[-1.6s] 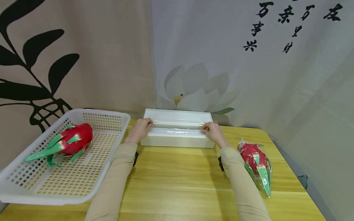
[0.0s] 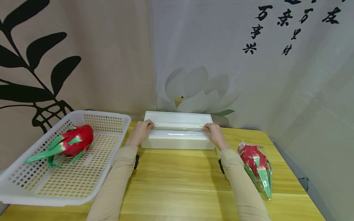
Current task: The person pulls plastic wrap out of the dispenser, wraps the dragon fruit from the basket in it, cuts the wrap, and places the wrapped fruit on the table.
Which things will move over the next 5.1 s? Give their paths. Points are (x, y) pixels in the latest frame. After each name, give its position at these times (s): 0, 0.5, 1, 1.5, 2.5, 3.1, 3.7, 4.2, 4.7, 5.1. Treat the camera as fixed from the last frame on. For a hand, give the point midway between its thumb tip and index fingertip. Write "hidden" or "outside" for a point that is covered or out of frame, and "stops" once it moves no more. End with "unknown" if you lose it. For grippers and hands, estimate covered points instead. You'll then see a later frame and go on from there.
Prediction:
clear plastic wrap sheet: (179, 128) (178, 127) (178, 125) (179, 123) (180, 119) (180, 117) (180, 114) (180, 111) (180, 109) (180, 107)
left hand: (151, 125) (150, 122) (149, 117) (149, 113) (148, 104) (147, 98) (146, 93) (145, 87) (145, 82) (143, 78)
right hand: (200, 129) (201, 125) (201, 121) (203, 118) (205, 112) (207, 108) (208, 103) (209, 98) (211, 92) (212, 88)

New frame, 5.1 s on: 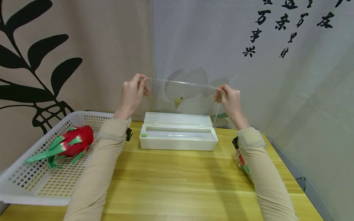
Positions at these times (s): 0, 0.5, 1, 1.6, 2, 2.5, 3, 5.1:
clear plastic wrap sheet: (181, 108) (182, 105) (182, 102) (182, 99) (183, 97) (183, 94) (184, 91) (188, 166)
left hand: (144, 79) (144, 74) (142, 67) (141, 61) (141, 56) (140, 50) (140, 43) (120, 193)
right hand: (212, 90) (214, 85) (217, 79) (220, 73) (222, 69) (225, 64) (228, 58) (261, 199)

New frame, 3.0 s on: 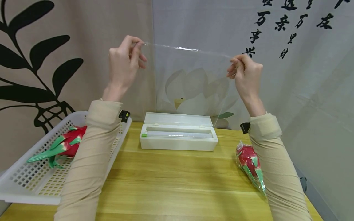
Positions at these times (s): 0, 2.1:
clear plastic wrap sheet: (184, 91) (186, 164)
left hand: (141, 44) (121, 189)
right hand: (227, 59) (256, 196)

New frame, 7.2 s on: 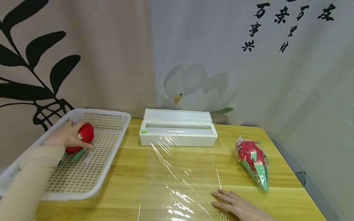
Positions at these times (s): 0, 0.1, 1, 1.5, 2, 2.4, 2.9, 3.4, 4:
red dragon fruit with green tips: (75, 139) (75, 139) (79, 127) (89, 119) (120, 121) (143, 130) (168, 147) (185, 174) (189, 183)
left hand: (85, 134) (86, 136) (88, 124) (98, 118) (127, 122) (151, 133) (173, 153) (191, 181) (196, 191)

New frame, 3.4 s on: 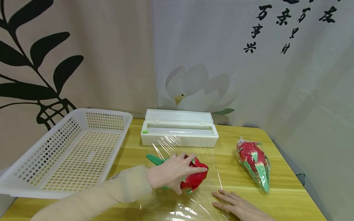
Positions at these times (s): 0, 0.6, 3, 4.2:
clear plastic wrap sheet: (181, 182) (181, 182) (182, 181) (182, 170)
red dragon fruit with green tips: (186, 174) (191, 183) (185, 179) (185, 179)
left hand: (193, 181) (197, 191) outside (154, 174)
right hand: (213, 214) (213, 213) (219, 218) (212, 173)

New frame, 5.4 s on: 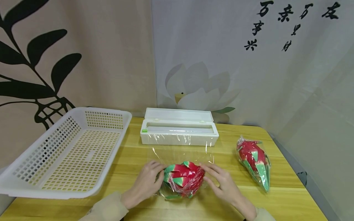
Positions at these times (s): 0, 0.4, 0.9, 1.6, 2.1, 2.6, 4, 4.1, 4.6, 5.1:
clear plastic wrap sheet: (181, 169) (181, 167) (181, 162) (181, 159) (181, 156) (180, 153) (180, 150) stops
red dragon fruit with green tips: (184, 178) (182, 176) (181, 169) (181, 163) (181, 159) (180, 156) (181, 152) stops
left hand: (163, 169) (168, 178) (169, 170) (169, 162) (169, 154) (170, 149) (165, 144) (164, 144) (153, 133) (146, 127)
right hand: (198, 171) (193, 173) (191, 162) (191, 152) (191, 150) (188, 152) (187, 146) (188, 146) (189, 141) (191, 137)

